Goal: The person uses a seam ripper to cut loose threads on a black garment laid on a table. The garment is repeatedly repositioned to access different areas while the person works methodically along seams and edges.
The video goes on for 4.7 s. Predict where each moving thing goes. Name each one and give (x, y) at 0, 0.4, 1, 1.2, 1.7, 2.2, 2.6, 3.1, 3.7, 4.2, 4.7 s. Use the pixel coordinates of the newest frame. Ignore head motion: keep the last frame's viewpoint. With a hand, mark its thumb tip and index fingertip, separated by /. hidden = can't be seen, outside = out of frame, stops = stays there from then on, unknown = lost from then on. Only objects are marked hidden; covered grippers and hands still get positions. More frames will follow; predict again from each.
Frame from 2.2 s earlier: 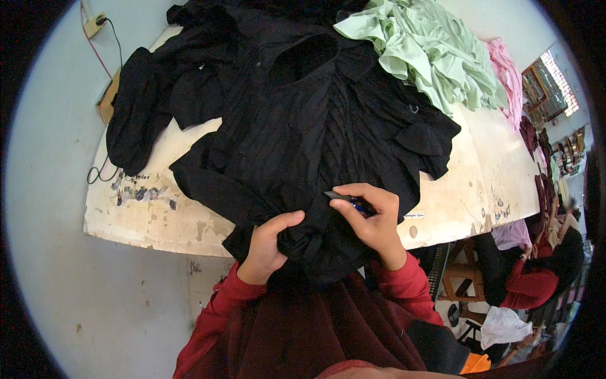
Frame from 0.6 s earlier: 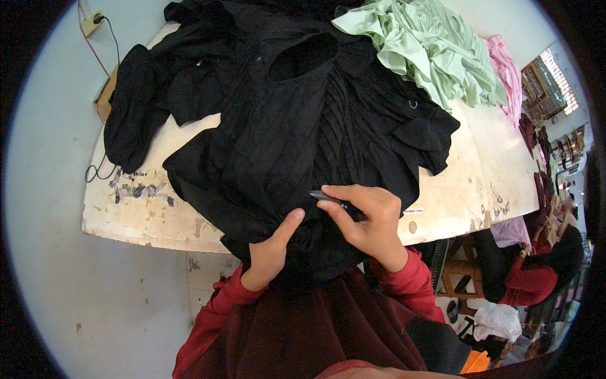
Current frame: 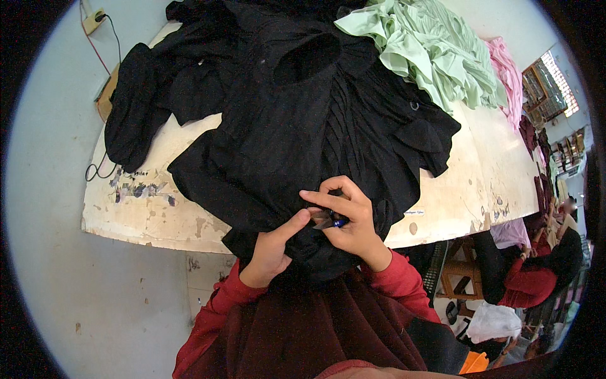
blue-handled thread snips: (329, 220) (339, 218) (336, 206) (346, 204) (335, 199) (333, 200) (331, 200) (342, 201) (343, 208) (324, 239) (339, 213)
left hand: (301, 212)/(311, 202) (297, 211)/(311, 200) (294, 209)/(312, 201) (292, 208)/(311, 200) (283, 201)/(316, 196) (279, 199)/(319, 195) (279, 204)/(315, 197) (294, 216)/(304, 197) (300, 215)/(297, 198) (287, 220)/(292, 200) (299, 211)/(294, 189)
right hand: (314, 216)/(306, 191) (319, 211)/(312, 192) (321, 208)/(326, 194) (329, 203)/(332, 192) (318, 203)/(323, 185) (314, 203)/(319, 183) (316, 203)/(321, 187) (324, 204)/(329, 185) (324, 211)/(327, 197) (305, 230)/(298, 222) (323, 219)/(330, 198)

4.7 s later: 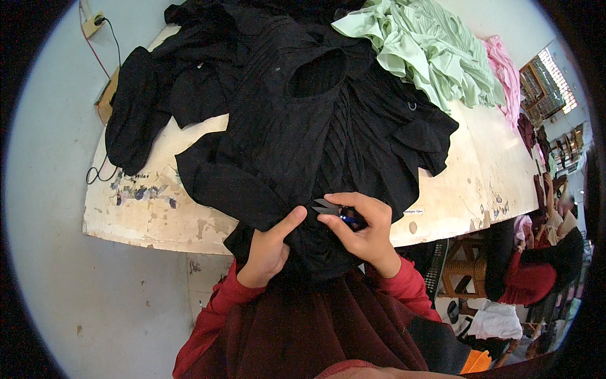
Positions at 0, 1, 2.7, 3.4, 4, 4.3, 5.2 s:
black pleated garment: (312, 169) (313, 175) (315, 173) (314, 162) (311, 148) (312, 159) (307, 174)
blue-handled thread snips: (339, 212) (334, 210) (343, 209) (364, 195) (373, 120) (400, 184) (365, 218)
left hand: (300, 211)/(295, 189) (311, 225)/(302, 207) (310, 229)/(302, 206) (250, 168)/(268, 161) (248, 169)/(262, 164) (276, 200)/(280, 190) (280, 213)/(280, 198)
right hand: (323, 219)/(330, 198) (312, 215)/(313, 213) (324, 212)/(328, 196) (339, 183)/(363, 158) (367, 122)/(370, 115) (383, 178)/(393, 164) (353, 211)/(355, 203)

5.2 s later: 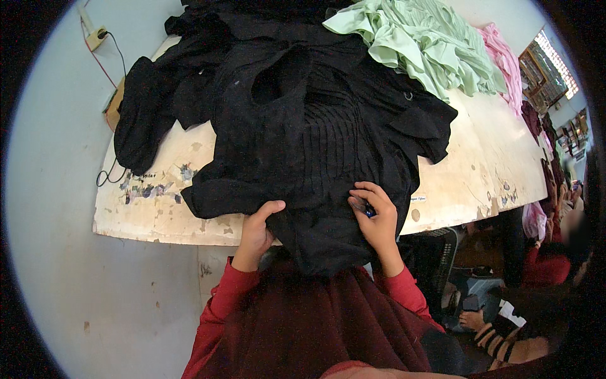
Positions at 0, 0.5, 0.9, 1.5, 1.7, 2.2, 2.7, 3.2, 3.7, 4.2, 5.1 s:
black pleated garment: (305, 166) (304, 165) (300, 164) (302, 165) (302, 166) (300, 165) (296, 102) (319, 110) (321, 121) (315, 122) (315, 121)
blue-handled thread snips: (365, 208) (368, 205) (310, 207) (319, 199) (313, 198) (350, 163) (382, 12) (322, 135) (320, 191) (343, 150) (340, 147)
left hand: (280, 204)/(281, 190) (284, 198)/(275, 178) (282, 200)/(278, 183) (285, 199)/(284, 181) (284, 200)/(283, 180) (283, 199)/(282, 180) (210, 113)/(223, 100) (289, 128)/(301, 129) (291, 130)/(302, 130) (288, 131)/(304, 134) (305, 143)/(309, 140)
right hand: (353, 201)/(354, 192) (353, 197)/(353, 190) (298, 200)/(286, 185) (306, 205)/(310, 188) (300, 203)/(303, 188) (329, 163)/(338, 147) outside (300, 149)/(300, 111) (298, 202)/(290, 166) (319, 147)/(318, 140) (322, 154)/(327, 129)

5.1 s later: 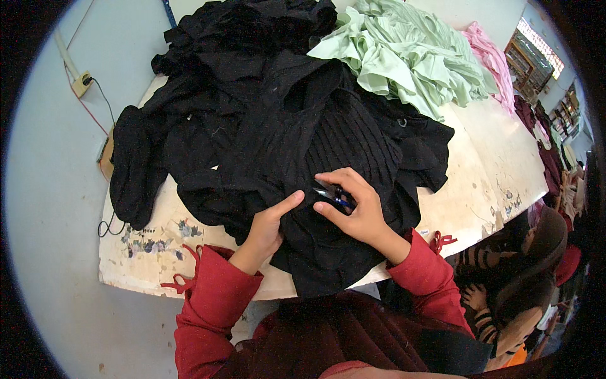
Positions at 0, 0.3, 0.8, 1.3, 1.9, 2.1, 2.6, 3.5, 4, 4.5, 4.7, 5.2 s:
black pleated garment: (308, 169) (304, 174) (308, 157) (307, 173) (303, 160) (300, 151) (301, 179) (310, 176) (304, 177) stops
blue-handled thread snips: (335, 197) (338, 206) (247, 199) (466, 111) (262, 207) (275, 179) (416, 96) (343, 203) (350, 205) (346, 189) (344, 179) (347, 198)
left hand: (299, 194)/(304, 189) (300, 195)/(308, 191) (299, 193)/(302, 193) (311, 191)/(319, 191) (297, 195)/(297, 185) (310, 196)/(302, 189) (315, 198)/(314, 202) (307, 201)/(310, 197) (303, 200)/(309, 195) (301, 197)/(309, 191) (302, 198)/(309, 192) (297, 195)/(310, 193)
right hand: (318, 206)/(321, 179) (318, 213)/(317, 188) (261, 193)/(240, 187) (459, 102)/(470, 99) (272, 209)/(251, 197) (277, 183)/(270, 175) (392, 84)/(387, 82) (318, 205)/(319, 190) (324, 212)/(324, 202) (329, 201)/(333, 174) (328, 192)/(328, 166) (333, 203)/(337, 190)

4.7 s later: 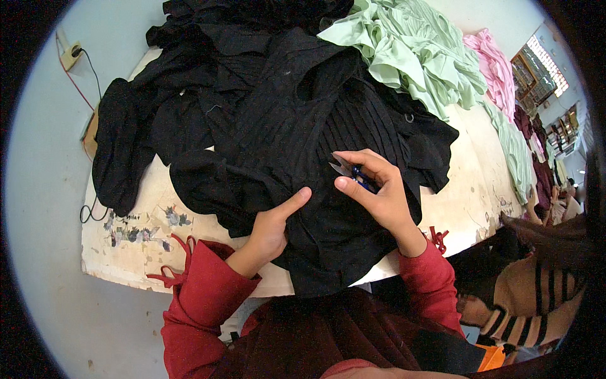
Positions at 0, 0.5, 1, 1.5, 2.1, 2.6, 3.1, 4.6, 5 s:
black pleated garment: (305, 166) (306, 165) (305, 166) (310, 165) (325, 137) (316, 170) (319, 188) (323, 202) (318, 202)
blue-handled thread snips: (353, 173) (353, 193) (354, 192) (378, 171) (471, 89) (389, 125) (345, 265) (328, 289) (314, 281)
left hand: (305, 190)/(311, 182) (299, 185)/(311, 183) (298, 185)/(312, 184) (216, 271)/(228, 246) (210, 57)/(210, 74) (252, 181)/(222, 150) (242, 171)/(215, 130) (253, 149)/(264, 151) (290, 195)/(277, 178)
right hand: (336, 186)/(337, 157) (338, 197)/(342, 184) (338, 193)/(342, 181) (358, 162)/(368, 147) (462, 66)/(467, 61) (364, 123)/(375, 92) (333, 269)/(322, 251) (307, 289)/(292, 261) (309, 281)/(285, 257)

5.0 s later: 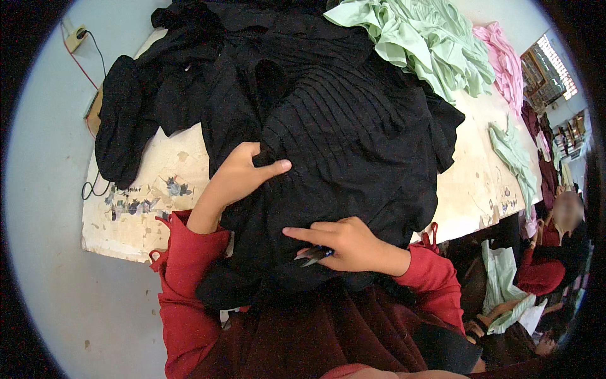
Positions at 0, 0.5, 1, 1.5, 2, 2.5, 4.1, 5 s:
black pleated garment: (322, 175) (317, 159) (319, 159) (318, 156) (325, 154) (319, 156) (321, 159) (317, 163)
blue-handled thread snips: (315, 254) (335, 182) (340, 182) (337, 185) (335, 190) (333, 190) (330, 187) (339, 196)
left hand: (293, 163)/(281, 148) (288, 146)/(275, 140) (284, 142)/(292, 144) (286, 143)/(299, 142) (294, 144)/(288, 141) (288, 147)/(283, 139) (295, 159)/(288, 145) (293, 159)/(287, 145)
right hand: (309, 255)/(286, 228) (319, 195)/(321, 165) (323, 190)/(328, 170) (319, 185)/(324, 169) (313, 198)/(322, 171) (313, 197)/(320, 178) (303, 191)/(300, 192) (318, 200)/(323, 186)

